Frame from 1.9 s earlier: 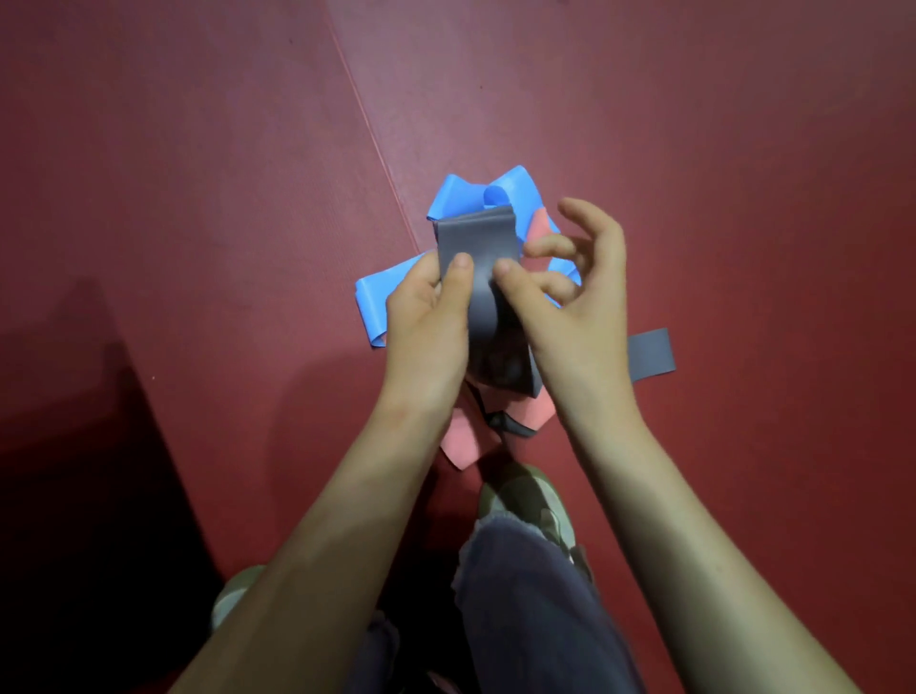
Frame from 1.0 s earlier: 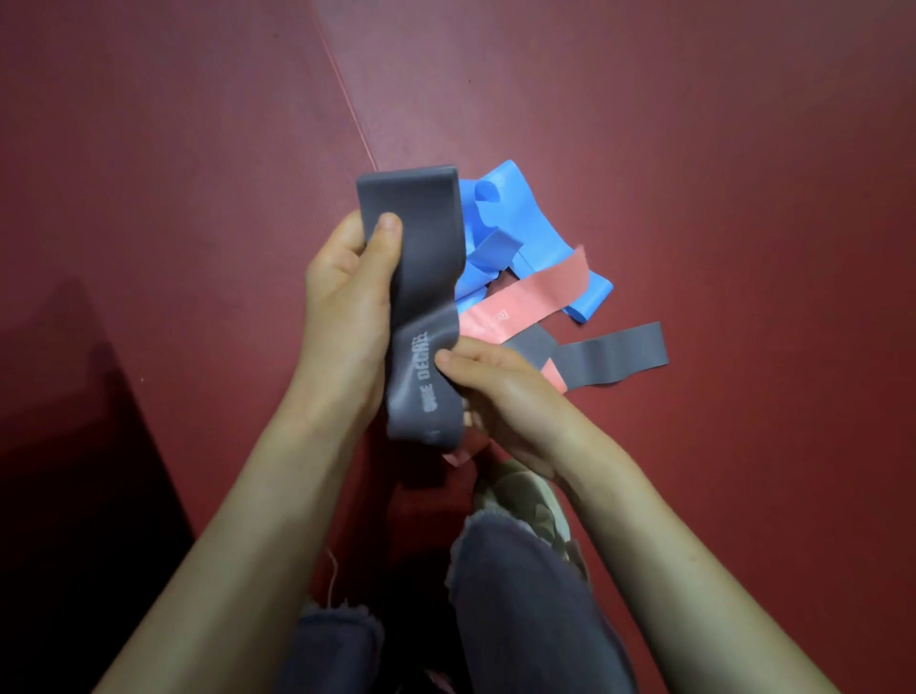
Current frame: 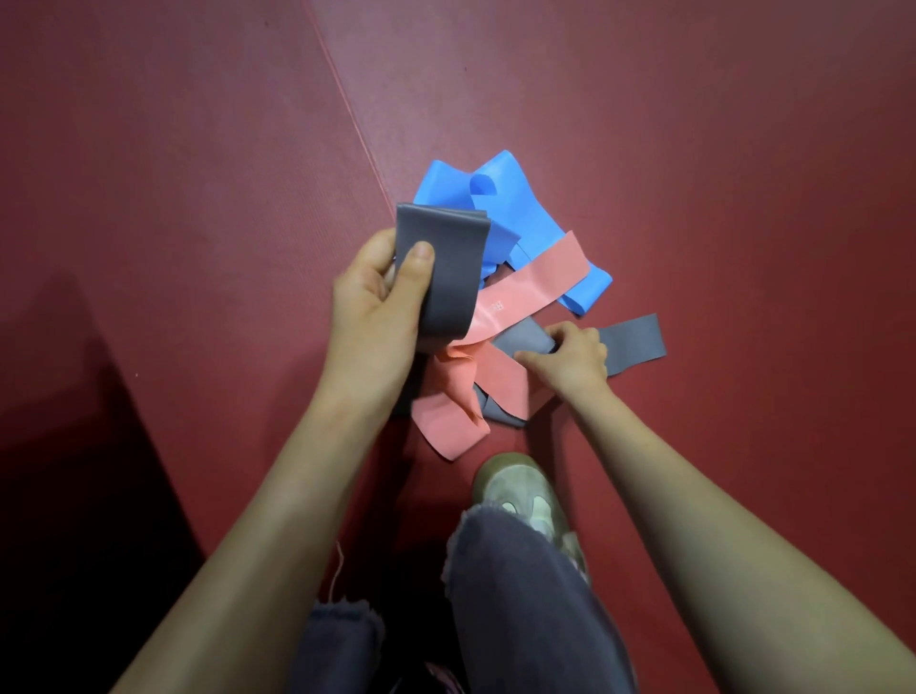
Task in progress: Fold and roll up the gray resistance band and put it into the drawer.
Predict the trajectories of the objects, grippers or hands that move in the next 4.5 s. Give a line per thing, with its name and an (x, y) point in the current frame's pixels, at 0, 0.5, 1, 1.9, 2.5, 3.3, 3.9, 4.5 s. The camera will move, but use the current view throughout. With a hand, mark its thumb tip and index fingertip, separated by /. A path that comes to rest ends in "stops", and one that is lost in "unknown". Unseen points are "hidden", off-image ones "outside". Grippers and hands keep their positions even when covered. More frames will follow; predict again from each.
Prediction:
gray resistance band bundle: (444, 280) (424, 286) (408, 291) (421, 281) (411, 210) (415, 233) (425, 214) (400, 251)
gray resistance band: (544, 345) (541, 235) (505, 286) (438, 293) hidden hidden hidden hidden
pink resistance band bundle: (518, 292) (486, 287) (432, 237) (432, 237) hidden hidden hidden hidden
pink resistance band: hidden hidden hidden hidden hidden (520, 275) (532, 255) (532, 255)
left hand: (428, 243)/(454, 239) (406, 250)/(431, 247) (385, 256)/(408, 258) (397, 245)/(436, 234) (393, 153)/(417, 138) (397, 184)/(421, 178) (394, 178)/(421, 162) (372, 195)/(398, 174)
right hand: (516, 354)/(537, 340) (570, 242)/(561, 218) (513, 298)/(517, 313) (449, 243)/(445, 242) (435, 343)/(432, 311) (553, 300)/(541, 236) (452, 323)/(435, 286) (416, 345)/(439, 279)

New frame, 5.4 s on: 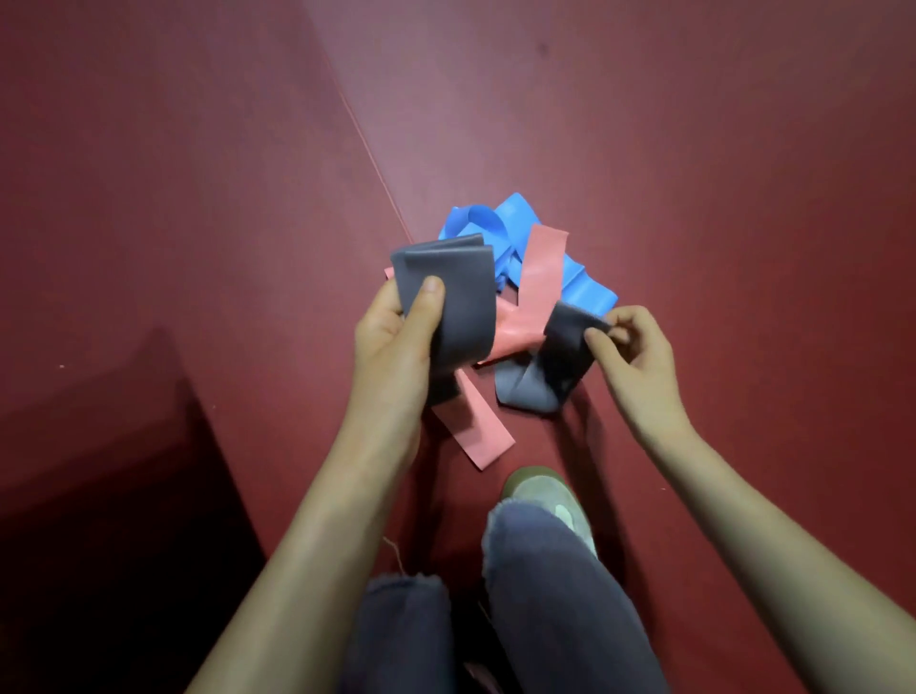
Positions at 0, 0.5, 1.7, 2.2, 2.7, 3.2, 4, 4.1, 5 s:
gray resistance band bundle: (455, 303) (644, 210) hidden hidden hidden hidden hidden hidden hidden

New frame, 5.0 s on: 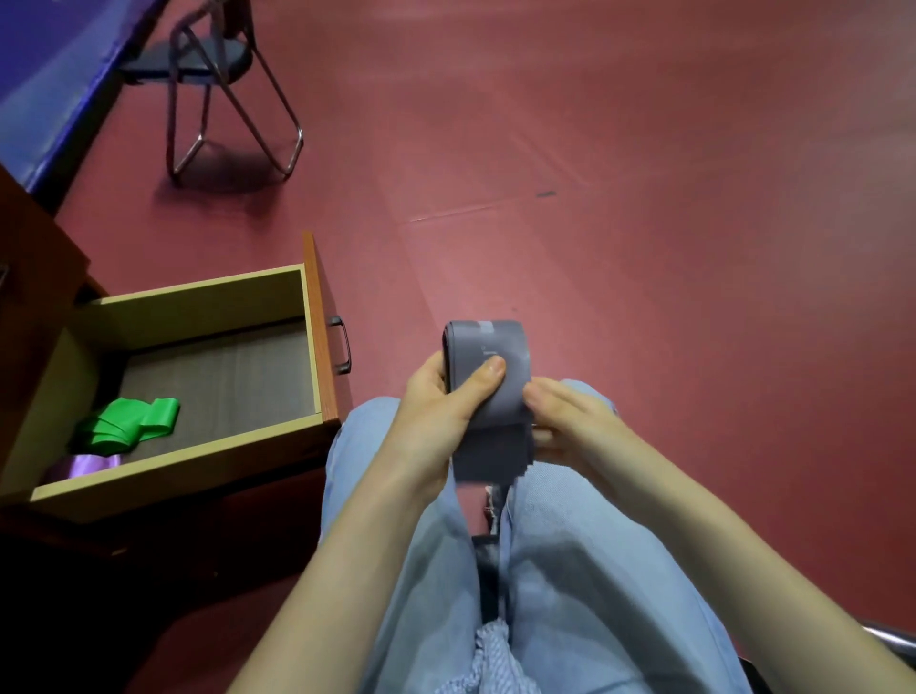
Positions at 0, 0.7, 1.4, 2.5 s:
gray resistance band bundle: (490, 398) (481, 405) (518, 412) (203, 346)
left hand: (501, 359)/(503, 351) (497, 377)/(480, 347) (522, 455)/(532, 387) (188, 346)/(193, 333)
right hand: (507, 393)/(481, 398) (497, 432)/(468, 430) (536, 412)/(483, 399) (207, 341)/(203, 339)

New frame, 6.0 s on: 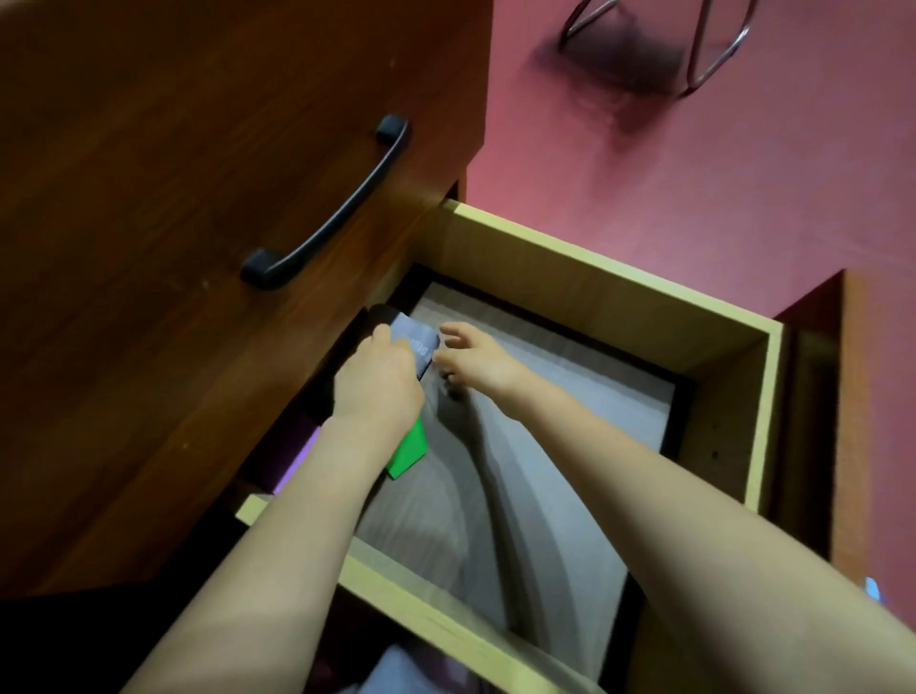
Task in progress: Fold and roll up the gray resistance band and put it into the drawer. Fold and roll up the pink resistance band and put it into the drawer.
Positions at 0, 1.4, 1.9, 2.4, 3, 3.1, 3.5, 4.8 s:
pink resistance band bundle: (773, 565) (773, 565) (773, 565) (771, 572) (793, 637) (798, 626) (800, 645) (782, 628)
pink resistance band: (871, 656) (871, 656) (871, 656) (871, 656) (871, 656) (871, 656) (841, 659) (899, 670)
left hand: (400, 369)/(392, 353) outside (799, 611)/(798, 601) (776, 602)/(788, 607) (807, 626)/(823, 640) (807, 619)/(826, 636) (811, 632)/(826, 651) (795, 611)/(804, 627)
right hand: (434, 354)/(440, 325) outside (874, 683)/(881, 664) (774, 578)/(770, 582) (814, 648)/(821, 643) (840, 662)/(852, 653) (821, 641)/(846, 674) (872, 668)/(849, 649)

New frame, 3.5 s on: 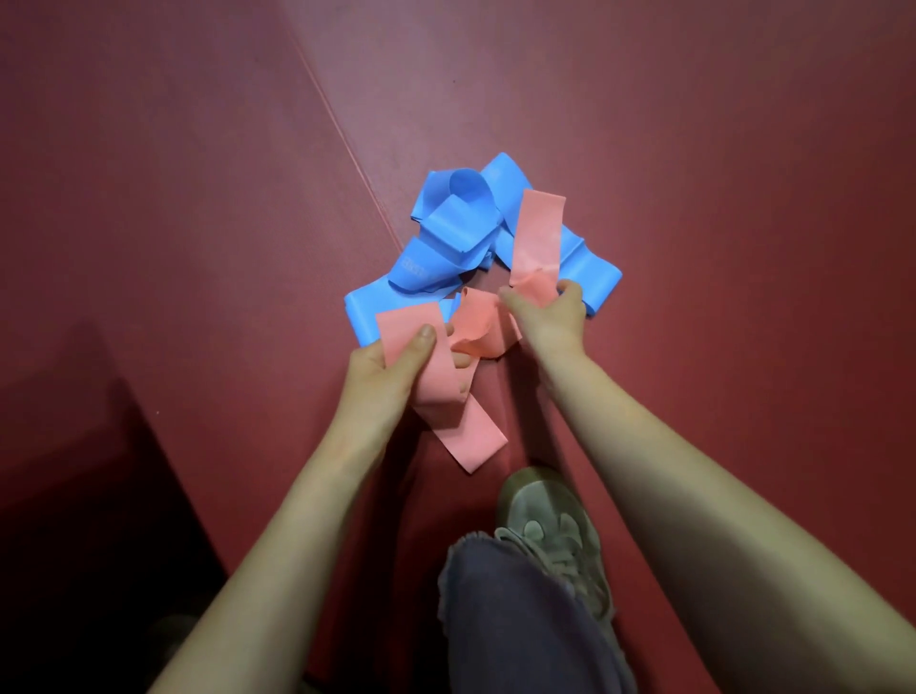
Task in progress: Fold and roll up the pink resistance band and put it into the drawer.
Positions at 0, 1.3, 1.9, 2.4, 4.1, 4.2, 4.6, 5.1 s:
pink resistance band bundle: (426, 361) (405, 357) (438, 324) (442, 333) (398, 288) (406, 290) (434, 321) (453, 326)
pink resistance band: (530, 279) (536, 268) (469, 320) hidden hidden hidden hidden hidden
pink resistance band: (468, 429) (468, 429) (468, 429) (468, 429) (414, 402) (430, 411) (453, 331) hidden
left hand: (431, 327)/(457, 333) (402, 320)/(425, 327) (407, 270)/(472, 284) (438, 302)/(476, 314) (382, 254)/(439, 266) (397, 257)/(450, 268) (432, 299)/(445, 299) unknown
right hand: (497, 288)/(548, 284) (508, 299)/(491, 291) (450, 292)/(460, 268) (438, 293)/(459, 273) (428, 427)/(428, 425) (432, 435)/(430, 435) (442, 311)/(440, 279) (454, 288)/(449, 241)

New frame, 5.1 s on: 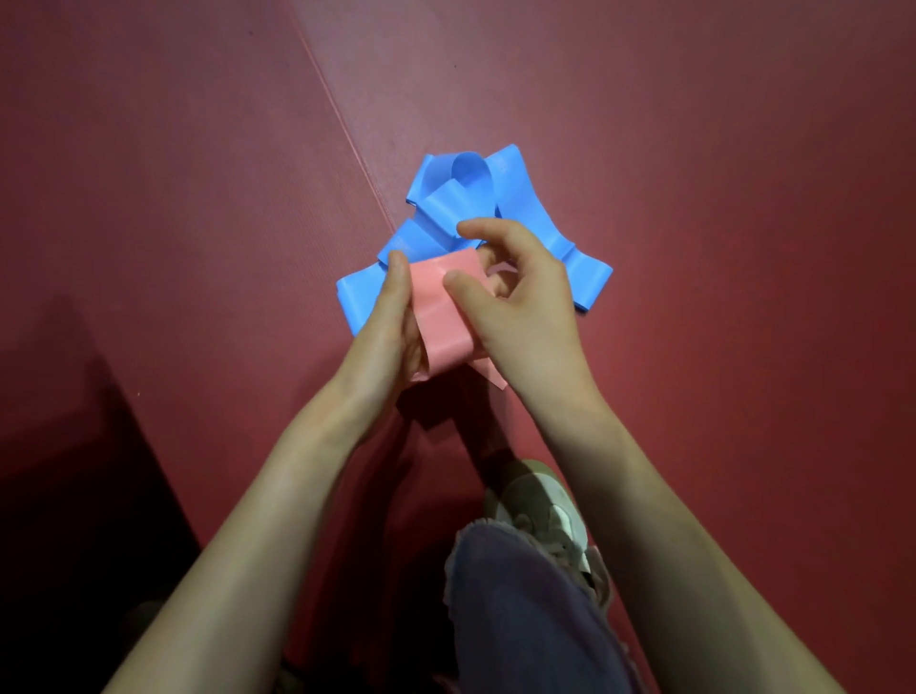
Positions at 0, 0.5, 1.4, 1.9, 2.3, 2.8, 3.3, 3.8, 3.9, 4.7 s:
pink resistance band bundle: (447, 312) (426, 270) (476, 258) (593, 187) hidden hidden hidden hidden hidden hidden
right hand: (448, 275)/(445, 226) (440, 277)/(483, 259) (402, 377)/(399, 365) (625, 312)/(589, 136) unknown

